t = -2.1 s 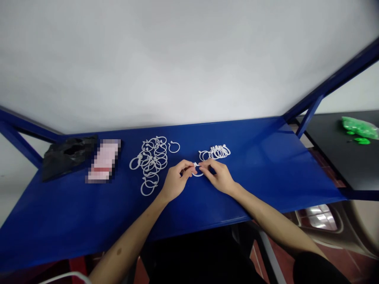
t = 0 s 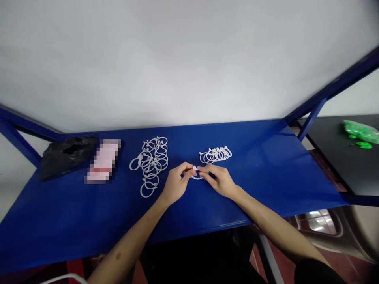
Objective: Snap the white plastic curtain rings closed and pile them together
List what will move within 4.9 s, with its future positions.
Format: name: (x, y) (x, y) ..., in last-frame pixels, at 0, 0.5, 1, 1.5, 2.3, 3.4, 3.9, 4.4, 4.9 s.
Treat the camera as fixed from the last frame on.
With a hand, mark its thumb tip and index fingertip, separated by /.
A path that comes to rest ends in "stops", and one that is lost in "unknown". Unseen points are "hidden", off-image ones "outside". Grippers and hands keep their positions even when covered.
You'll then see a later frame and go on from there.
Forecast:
white plastic curtain ring: (197, 173) (199, 172) (227, 153) hidden hidden hidden hidden hidden hidden
white plastic curtain ring: hidden hidden hidden (195, 164) (196, 175) (225, 153) hidden hidden hidden
white plastic curtain ring: hidden hidden hidden (183, 154) (183, 154) (190, 159) (198, 169) (198, 176) (229, 153)
left hand: (194, 168)/(195, 172) (195, 170)/(195, 170) (171, 160)/(170, 163) (195, 173)/(198, 173) (190, 171)/(193, 176) (191, 167)/(193, 167) (194, 169)/(194, 165) (192, 171)/(195, 176) (175, 158)/(173, 152)
right hand: (202, 174)/(197, 171) (204, 172)/(199, 171) (222, 150)/(220, 147) (202, 171)/(200, 163) (202, 178)/(195, 175) (219, 155)/(216, 149) (204, 170)/(201, 164) (204, 176)/(198, 179) (223, 151)/(219, 149)

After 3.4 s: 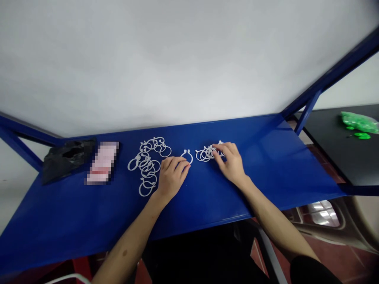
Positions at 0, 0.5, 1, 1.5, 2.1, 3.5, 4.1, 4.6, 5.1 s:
white plastic curtain ring: (187, 157) (194, 166) (194, 173) (224, 149) hidden hidden hidden hidden hidden
white plastic curtain ring: (166, 151) (166, 151) (166, 151) (167, 151) (195, 163) (216, 151) hidden hidden hidden
white plastic curtain ring: hidden hidden hidden hidden hidden (165, 155) (193, 165) (194, 171) (195, 170)
left hand: (188, 165)/(190, 164) (191, 167)/(191, 162) (189, 168)/(192, 173) (172, 157)/(171, 152) (194, 171)/(197, 170) (170, 158)/(170, 157) (194, 172)/(197, 171) (192, 168)/(192, 169) (193, 169)/(196, 167)
right hand: (214, 152)/(212, 146) (200, 167)/(198, 162) (201, 173)/(195, 176) (219, 147)/(216, 146) (200, 168)/(198, 160) (209, 151)/(208, 147) (199, 165)/(198, 159) (199, 171)/(196, 172) (199, 172)/(194, 172)

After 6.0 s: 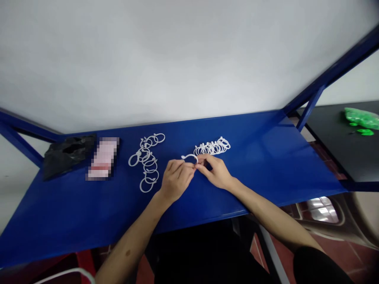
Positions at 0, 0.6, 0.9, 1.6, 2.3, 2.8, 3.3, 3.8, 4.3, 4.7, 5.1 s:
white plastic curtain ring: (190, 160) (194, 163) (194, 169) (222, 146) hidden hidden hidden hidden hidden hidden hidden
white plastic curtain ring: hidden hidden hidden hidden (145, 158) (169, 153) (193, 163) (192, 168) (192, 171) (225, 145) hidden
left hand: (192, 168)/(192, 173) (191, 162)/(192, 161) (191, 165)/(192, 170) (160, 155)/(155, 150) (149, 161)/(150, 155) (174, 160)/(172, 162) (191, 168)/(191, 164) (192, 167)/(195, 171) (193, 171)/(195, 174) (162, 162)/(161, 155) (164, 157)/(161, 148)
right hand: (197, 166)/(195, 161) (200, 165)/(195, 157) (201, 171)/(197, 172) (219, 144)/(219, 143) (210, 154)/(208, 151) (198, 168)/(194, 165) (200, 164)/(197, 158) (198, 170)/(192, 169) (197, 173)/(191, 172) (223, 140)/(221, 138) (217, 147)/(216, 140)

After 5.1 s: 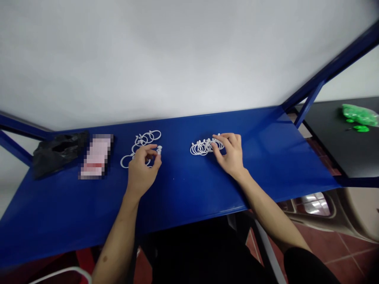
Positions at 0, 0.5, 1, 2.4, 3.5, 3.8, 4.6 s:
white plastic curtain ring: (155, 153) (182, 165) (181, 170) (201, 170) (199, 166) stops
white plastic curtain ring: (150, 171) (150, 171) (150, 171) (150, 171) (150, 171) (150, 171) (170, 156)
left hand: (159, 155)/(156, 146) (181, 161)/(182, 156) (185, 165)/(183, 165) (148, 187)/(148, 186) (150, 183)/(148, 179) (145, 178)/(142, 176) (166, 155)/(165, 151)
right hand: (214, 144)/(212, 137) (193, 166)/(191, 159) (192, 170)/(188, 169) (203, 168)/(202, 164) (183, 178)/(181, 174) (158, 175)/(159, 168) (204, 165)/(203, 164)

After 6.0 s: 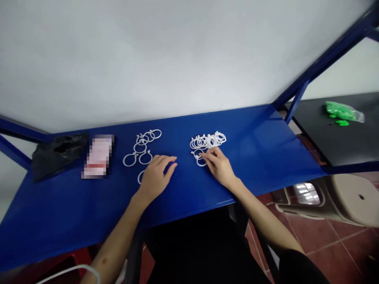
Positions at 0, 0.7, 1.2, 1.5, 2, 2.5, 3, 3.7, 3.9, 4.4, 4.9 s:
white plastic curtain ring: (201, 160) (209, 154) stops
white plastic curtain ring: (144, 177) (174, 174) (189, 175) (192, 180) (218, 158) (215, 155) stops
white plastic curtain ring: (145, 159) (145, 159) (145, 159) (145, 159) (147, 158) (154, 161) (182, 166) (191, 177) (190, 180) (216, 162) (222, 152)
left hand: (175, 164)/(177, 160) (167, 171)/(166, 175) (186, 171)/(186, 172) (187, 176)/(187, 182) (154, 163)/(149, 157) (158, 167)/(157, 165) (185, 174)/(186, 173) (187, 173)/(189, 175) (185, 175)/(187, 179) (149, 162)/(153, 154) (132, 161)/(128, 151)
right hand: (204, 159)/(199, 156) (198, 173)/(196, 168) (196, 176)/(191, 171) (196, 179)/(192, 182) (219, 152)/(216, 147) (214, 160)/(218, 153) (205, 168)/(206, 161) (196, 177)/(192, 176) (195, 180)/(191, 182) (217, 157)/(212, 156) (223, 149)/(225, 149)

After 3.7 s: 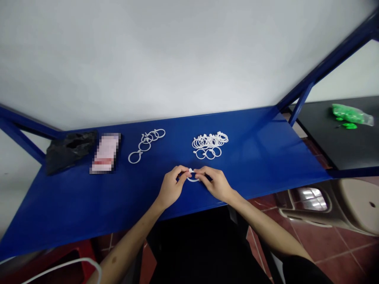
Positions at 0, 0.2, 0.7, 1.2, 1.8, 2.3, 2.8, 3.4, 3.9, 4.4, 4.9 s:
white plastic curtain ring: (192, 175) (192, 178) (217, 161) (223, 152) stops
white plastic curtain ring: (134, 157) (134, 157) (134, 157) (137, 157) (166, 165) (187, 158) (187, 163) (233, 151) (228, 150) stops
white plastic curtain ring: (160, 133) (160, 133) (160, 133) (160, 133) (160, 133) (160, 133) (160, 133) (160, 134) (168, 137) (185, 150) (182, 156)
left hand: (188, 171)/(190, 174) (187, 173)/(189, 177) (152, 160)/(156, 153) (136, 158)/(133, 149) (161, 162)/(158, 167) (182, 155)/(183, 154) (183, 161)/(183, 164) (163, 140)/(160, 133) (168, 143)/(169, 144) (182, 158)/(184, 158) (177, 150)/(178, 149)
right hand: (197, 175)/(194, 174) (196, 178)/(192, 181) (219, 157)/(213, 156) (225, 149)/(226, 149) (220, 155)/(222, 150) (191, 158)/(190, 154) (192, 164)/(187, 165) (234, 146)/(236, 143) (232, 141)/(232, 137) (189, 153)/(187, 146) (185, 160)/(182, 151)

